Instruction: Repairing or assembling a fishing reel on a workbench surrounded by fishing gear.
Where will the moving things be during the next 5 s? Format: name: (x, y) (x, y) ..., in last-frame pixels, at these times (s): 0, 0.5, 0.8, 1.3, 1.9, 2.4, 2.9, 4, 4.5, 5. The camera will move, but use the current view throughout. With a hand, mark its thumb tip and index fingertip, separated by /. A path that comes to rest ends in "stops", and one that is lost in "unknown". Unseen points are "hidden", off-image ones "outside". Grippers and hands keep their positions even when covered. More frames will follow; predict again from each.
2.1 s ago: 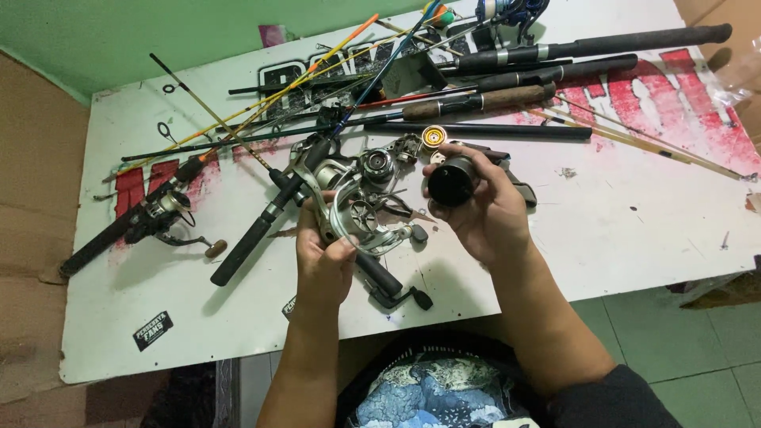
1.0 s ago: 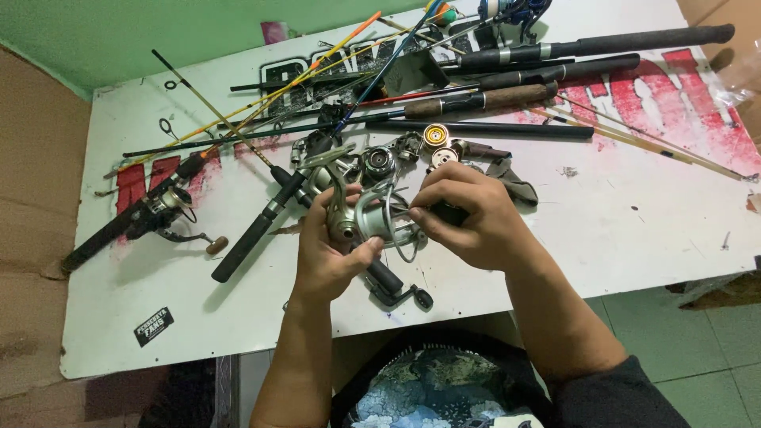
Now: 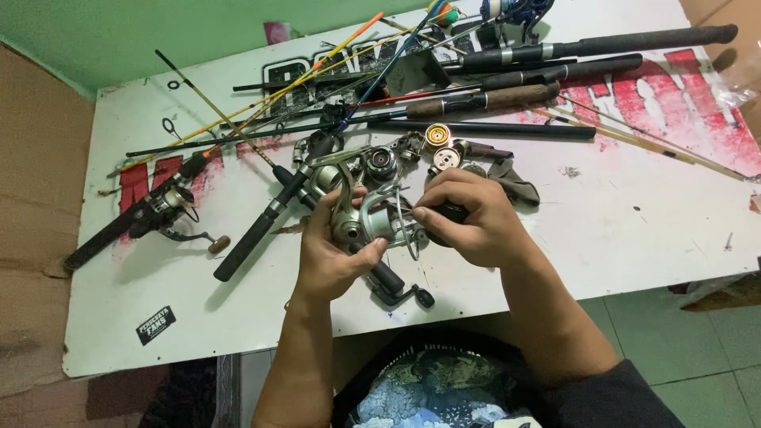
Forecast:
silver spinning reel body: (370, 221) (369, 223) (368, 225) (368, 227) (367, 217) (369, 220) (362, 220) (365, 225) (353, 212) (349, 220)
black reel spool: (448, 216) (448, 218) (444, 224) (443, 225) (441, 222) (443, 221) (444, 220) (450, 227) (455, 211) (432, 192)
left hand: (382, 242)/(359, 191) (386, 243)/(359, 193) (386, 245)/(361, 198) (380, 244)/(362, 202) (348, 218)/(362, 199) (353, 224)/(358, 201) (351, 226)/(350, 202) (368, 238)/(352, 199) (362, 226)/(343, 196) (355, 231)/(337, 201)
right hand: (417, 211)/(417, 210) (416, 214)/(418, 214) (417, 218)/(417, 223) (413, 222)/(417, 225) (409, 224)/(413, 222) (413, 224)/(417, 226) (416, 222)/(418, 221) (419, 230)/(421, 229) (448, 179)/(436, 181) (443, 201)/(444, 150)

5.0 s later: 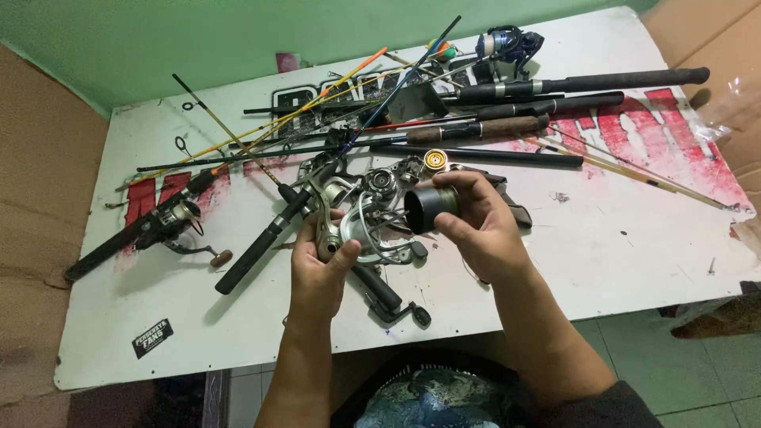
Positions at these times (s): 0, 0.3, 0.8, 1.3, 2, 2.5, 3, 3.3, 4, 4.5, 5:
silver spinning reel body: (352, 233) (358, 236) (361, 233) (360, 232) (363, 231) (359, 232) (357, 231) (367, 226) stops
black reel spool: (430, 208) (437, 205) (421, 210) (416, 211) (412, 215) (408, 221) stops
left hand: (357, 243)/(341, 216) (365, 248)/(346, 220) (378, 245)/(348, 213) (377, 244)/(346, 212) (379, 247)/(352, 208) (372, 246)/(351, 207) (368, 247)/(353, 207) (360, 225)/(366, 187) (361, 233)/(362, 189) (361, 236)/(362, 189) (370, 234)/(369, 184)
right hand: (441, 215)/(441, 170) (468, 190)/(429, 170) (439, 207)/(418, 171) (409, 231)/(418, 179) (410, 236)/(416, 182) (403, 246)/(408, 192) (399, 247)/(411, 188) (388, 247)/(400, 184) (390, 247)/(402, 188) (396, 254)/(405, 185) (392, 251)/(408, 185)

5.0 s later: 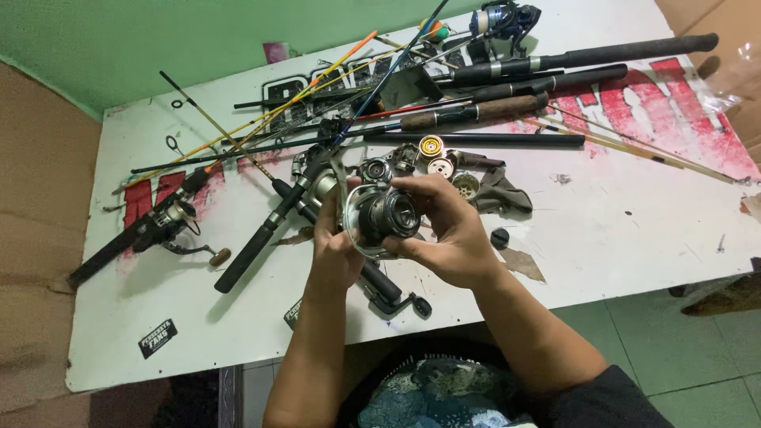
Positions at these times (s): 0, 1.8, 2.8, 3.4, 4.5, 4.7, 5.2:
silver spinning reel body: (359, 218) (360, 240) (362, 232) (358, 225) (354, 198) (354, 195) (344, 195)
black reel spool: (390, 215) (391, 233) (397, 222) (387, 216) (377, 188) (376, 183) (362, 180)
left hand: (358, 230)/(357, 178) (390, 271)/(368, 212) (378, 246)/(369, 205) (363, 235)/(371, 206) (367, 227)/(350, 213) (355, 218)/(346, 214) (349, 225)/(338, 213)
right hand: (379, 248)/(393, 178) (402, 259)/(397, 213) (405, 243)/(399, 199) (403, 235)/(401, 183) (424, 193)/(431, 158) (421, 208)/(415, 178) (425, 182)/(433, 153)

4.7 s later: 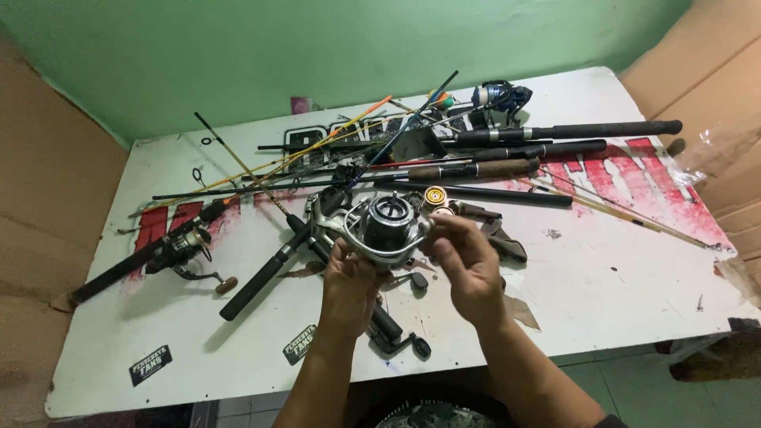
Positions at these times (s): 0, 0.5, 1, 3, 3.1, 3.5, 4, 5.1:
silver spinning reel body: (369, 231) (362, 229) (363, 225) (371, 265) (371, 265) (356, 263) (370, 267) (387, 265)
black reel spool: (389, 221) (378, 217) (387, 219) (403, 251) (405, 251) (432, 229) (417, 247) (417, 247)
left hand: (368, 252)/(359, 248) (365, 256)/(353, 245) (370, 257)/(354, 249) (397, 279)/(377, 249) (395, 281)/(376, 250) (371, 274)/(350, 252) (382, 284)/(360, 258) (394, 278)/(378, 259)
right hand: (433, 243)/(428, 217) (434, 223)/(443, 198) (416, 245)/(415, 218) (404, 269)/(406, 229) (405, 267)/(407, 229) (427, 246)/(436, 211) (402, 285)/(405, 225) (396, 288)/(397, 252)

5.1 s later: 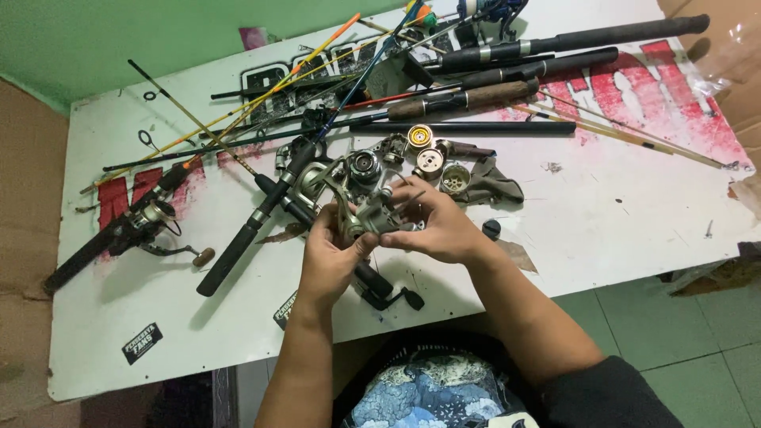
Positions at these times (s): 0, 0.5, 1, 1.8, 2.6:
silver spinning reel body: (367, 219) (370, 212) (369, 215) (336, 204) (340, 182)
left hand: (376, 233)/(358, 212) (375, 228)/(359, 211) (372, 226)/(361, 211) (338, 213)/(325, 203) (367, 204)/(325, 179)
right hand: (380, 243)/(378, 203) (384, 236)/(386, 201) (386, 232)/(387, 198) (461, 148)/(454, 133) (434, 163)/(427, 135)

